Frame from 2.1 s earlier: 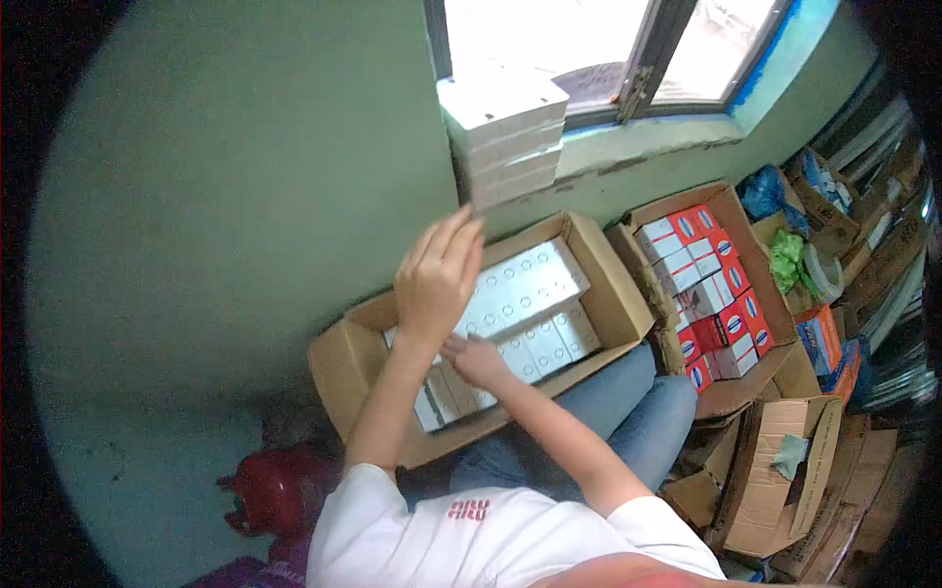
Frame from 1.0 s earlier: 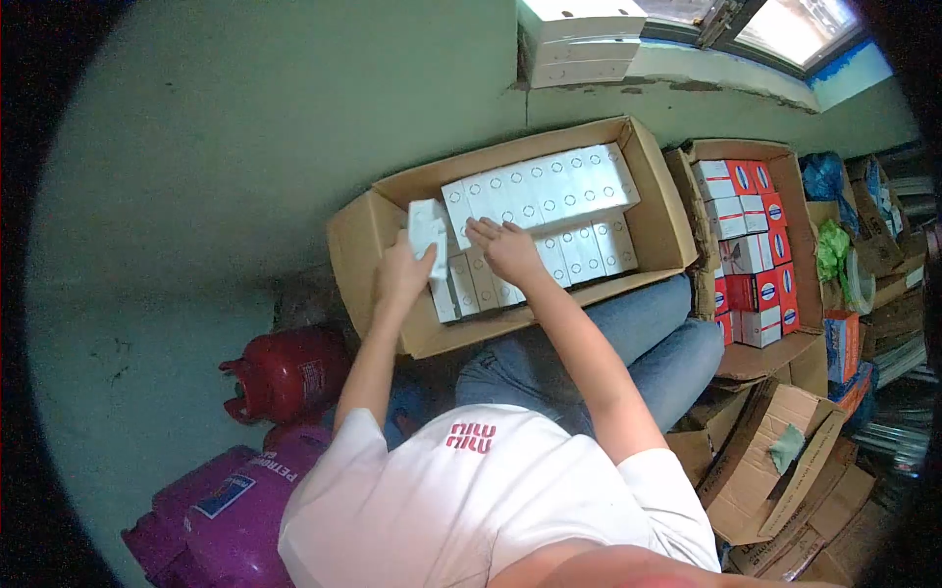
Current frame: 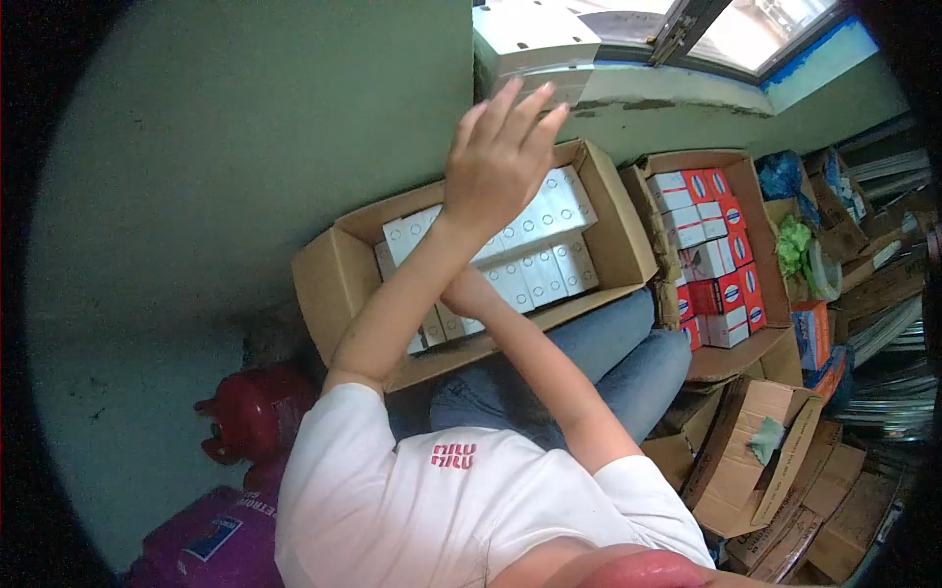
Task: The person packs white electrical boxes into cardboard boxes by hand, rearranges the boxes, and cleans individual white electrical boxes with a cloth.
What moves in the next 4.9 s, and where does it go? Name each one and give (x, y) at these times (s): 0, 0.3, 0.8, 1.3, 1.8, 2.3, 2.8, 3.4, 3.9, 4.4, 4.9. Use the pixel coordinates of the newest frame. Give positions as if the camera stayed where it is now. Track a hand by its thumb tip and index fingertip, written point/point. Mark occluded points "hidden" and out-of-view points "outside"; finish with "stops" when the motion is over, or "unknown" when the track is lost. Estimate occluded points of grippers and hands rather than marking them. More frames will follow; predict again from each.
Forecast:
white electrical box: (533, 35) (543, 33) (576, 63) (362, 268) (381, 253) (394, 245) (415, 262) stops
white electrical box: (539, 78) (539, 78) (539, 78) (539, 78) (539, 78) (539, 78) (543, 52) (542, 55) stops
left hand: (545, 141)/(555, 111) (543, 75)/(546, 48) (553, 89)/(547, 73) (353, 266)/(343, 260) (399, 273)/(383, 248) (428, 255)/(412, 230) (533, 84)/(550, 58) (531, 89)/(578, 62) (557, 109)/(568, 57) (579, 99)/(600, 53) (579, 92)/(604, 60)
right hand: (439, 288)/(420, 280) (442, 291)/(418, 281) (442, 288)/(416, 281) (442, 289)/(416, 279) (444, 294)/(416, 280) (451, 278)/(435, 255) (512, 230)/(512, 214) (666, 244)/(690, 242) (664, 253)/(662, 257) stops

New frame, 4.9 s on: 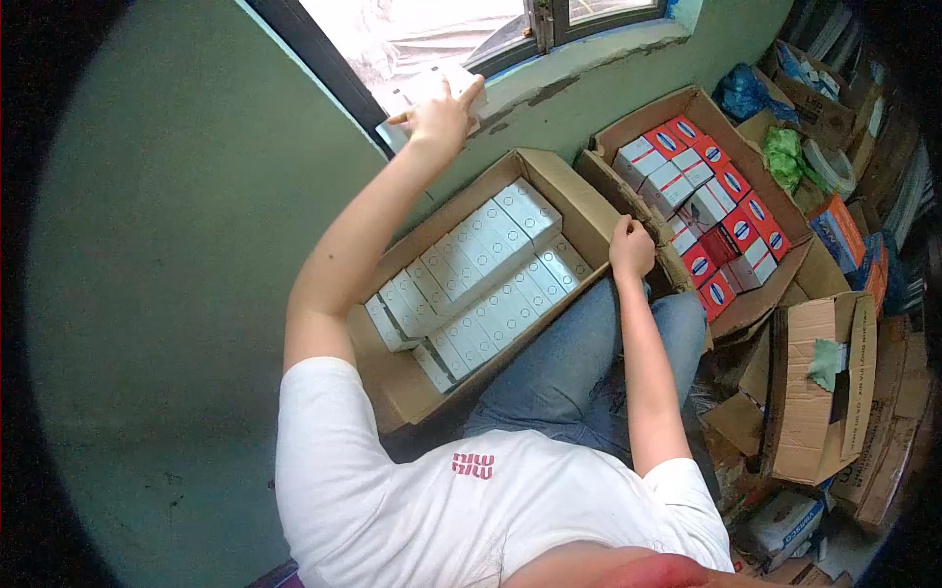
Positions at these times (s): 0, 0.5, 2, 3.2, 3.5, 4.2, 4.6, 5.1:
white electrical box: (436, 100) (531, 165) (525, 210) (516, 210) (516, 210) (516, 210) hidden hidden
white electrical box: (400, 135) (400, 135) (400, 135) (555, 265) (570, 252) hidden hidden hidden
cardboard box of white electrical boxes: (477, 287) (477, 287) (477, 287) (477, 287) (480, 287) (455, 301) (468, 305) (475, 300)
left hand: (470, 115)/(476, 77) (533, 210)/(534, 165) (581, 238)/(555, 210) (555, 266)/(514, 246) (561, 261)/(546, 246) (348, 414)/(375, 414) (361, 431)/(349, 397) (439, 429)/(460, 412)
right hand: (628, 215)/(627, 227) (627, 215)/(625, 227) (628, 213)/(626, 225) (626, 218)/(637, 222) (627, 216)/(665, 211) (580, 281)/(571, 257) (580, 258)/(618, 247) (580, 265)/(618, 270)

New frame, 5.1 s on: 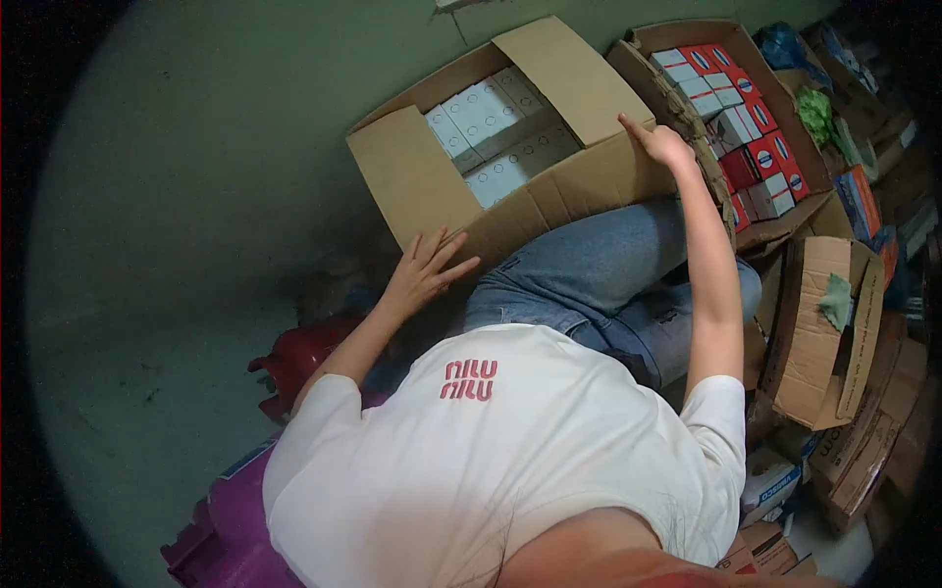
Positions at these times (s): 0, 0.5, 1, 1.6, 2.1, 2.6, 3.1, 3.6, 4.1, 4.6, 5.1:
cardboard box of white electrical boxes: (500, 147) (509, 151) (508, 139) (500, 110) (597, 129) (703, 144) (703, 144) (703, 144) (703, 144) (703, 144) hidden
large cardboard box with printed flap: (827, 326) (827, 326) (827, 326) (827, 326) (827, 326) (827, 326) (825, 332) (808, 348) (842, 385) (887, 359) (916, 376)
light green cloth: (836, 301) (836, 301) (836, 301) (836, 301) (839, 304) (852, 358) hidden hidden hidden hidden hidden
left hand: (446, 283)/(476, 257) (443, 251)/(462, 236) (423, 234)/(435, 215) (454, 189)/(432, 149) (627, 193)/(635, 155) (742, 192)/(753, 181) (865, 259)/(851, 235) (855, 263)/(842, 249) (898, 273)/(881, 259) (927, 354)/(908, 355) unknown
right hand: (620, 120)/(652, 142) (623, 120)/(657, 137) (626, 111)/(656, 113) (582, 106)/(602, 85) (837, 297)/(848, 305) (867, 374)/(873, 373) (832, 408)/(820, 424) (816, 443)/(807, 449) (875, 483)/(868, 486) unknown

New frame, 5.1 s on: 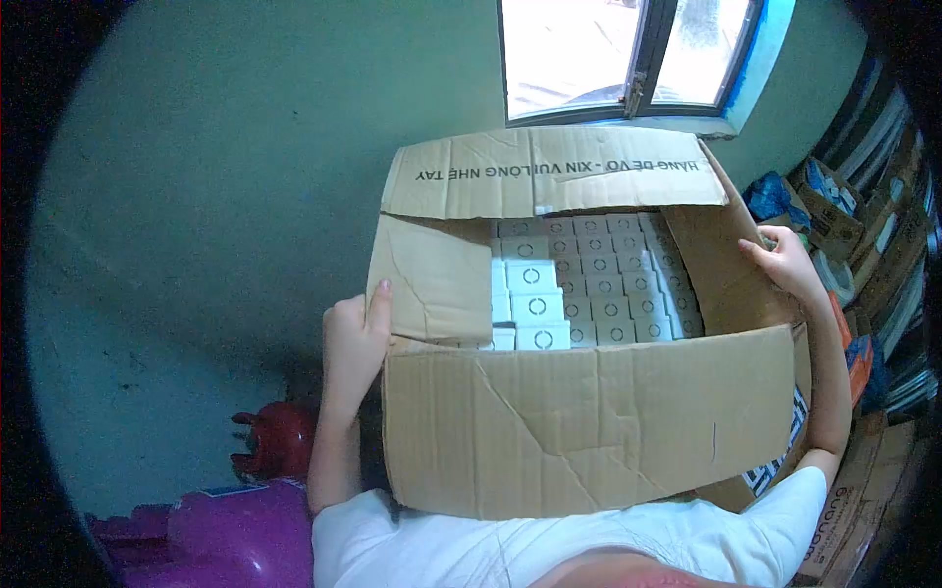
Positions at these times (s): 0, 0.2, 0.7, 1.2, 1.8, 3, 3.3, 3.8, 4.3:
large cardboard box with printed flap: (589, 309) (607, 332) (603, 306) (608, 304) (590, 294) (589, 305) (578, 304) (573, 298) (613, 323)
light green cloth: hidden hidden hidden (783, 287) hidden (781, 226) (796, 270) (705, 269) hidden
left hand: (384, 284)/(376, 320) (470, 306)/(442, 333) (505, 298)/(505, 260) (484, 170)/(503, 156) (530, 114)/(532, 42) (481, 182)/(450, 176) (593, 399)/(601, 341) (600, 383)/(578, 370) (314, 405)/(312, 394)
right hand: (744, 245)/(745, 241) (754, 270)/(753, 264) (753, 262)/(753, 251) (755, 282)/(763, 270) (769, 294)/(766, 285) (757, 211)/(758, 198) (775, 246)/(780, 236) (690, 282)/(697, 226) (819, 181)/(828, 169)

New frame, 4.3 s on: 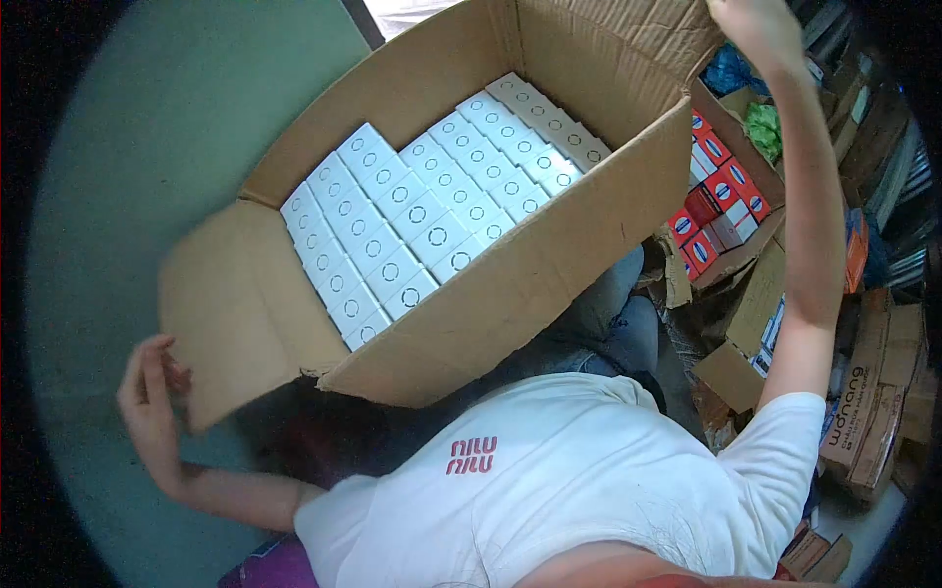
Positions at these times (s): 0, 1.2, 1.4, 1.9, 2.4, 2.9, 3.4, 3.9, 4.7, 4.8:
large cardboard box with printed flap: (449, 213) (476, 214) (475, 208) (485, 196) (477, 160) (460, 204) (449, 182) (450, 192) (455, 184) (455, 184)
light green cloth: hidden (679, 456) (694, 417) hidden hidden hidden (790, 209) (703, 58) (722, 52) (750, 69)
white electrical box: (362, 146) (362, 146) (362, 146) (362, 146) (362, 146) (362, 146) (362, 146) (362, 146) (356, 117) (362, 96)
left hand: (148, 350)/(173, 348) (418, 353)/(374, 316) (432, 342)/(395, 308) (420, 322)/(393, 303) (474, 291)/(485, 269) (474, 305)/(488, 287) (537, 249)/(505, 222) (547, 198)/(506, 230) (357, 109)/(342, 118) (365, 90)/(352, 108)
right hand: outside (696, 454)/(692, 447) (714, 412)/(713, 405) (637, 380)/(627, 395) (670, 338)/(669, 357) (789, 201)/(793, 228) (795, 170)/(784, 199) (716, 14)/(686, 38) (739, 34)/(724, 47) (763, 56)/(748, 64)

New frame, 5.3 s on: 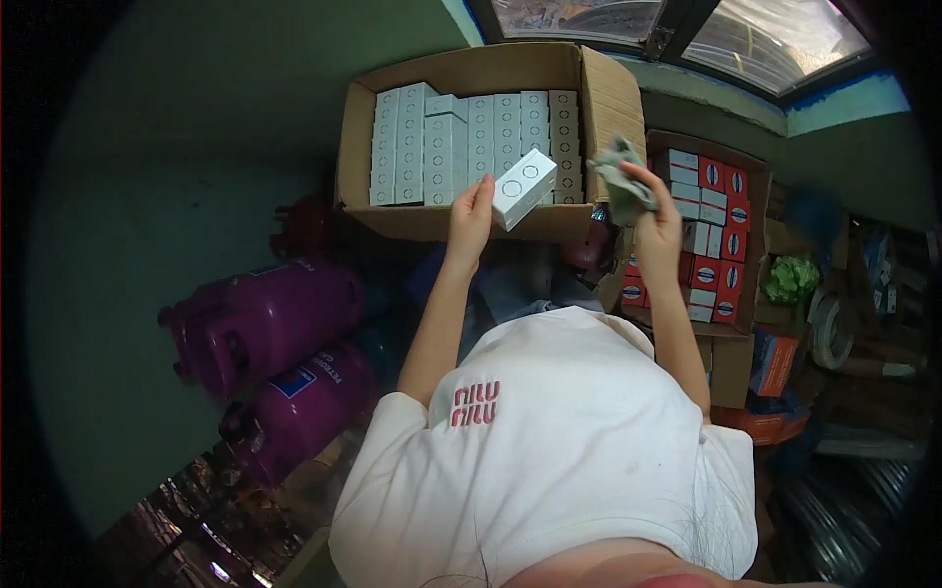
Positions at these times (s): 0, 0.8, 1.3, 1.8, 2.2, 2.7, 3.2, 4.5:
light green cloth: (623, 179) (517, 82) (488, 62) (481, 81) (488, 82) (527, 60) (527, 71) (506, 89)
white electrical box: (523, 187) (504, 97) (487, 67) (485, 70) (500, 72) (510, 81) (495, 92) (502, 85)
left hand: (486, 176)/(507, 188) (460, 83)/(493, 106) (435, 66)/(474, 85) (433, 67)/(476, 85) (451, 69)/(482, 73) (497, 84)/(500, 87) (470, 77)/(486, 78) (471, 75)/(489, 86)
right hand: (642, 213)/(626, 169) (524, 114)/(502, 81) (501, 92)/(477, 59) (499, 111)/(471, 79) (495, 113)/(472, 80) (532, 76)/(525, 51) (526, 95)/(507, 67) (505, 124)/(484, 87)

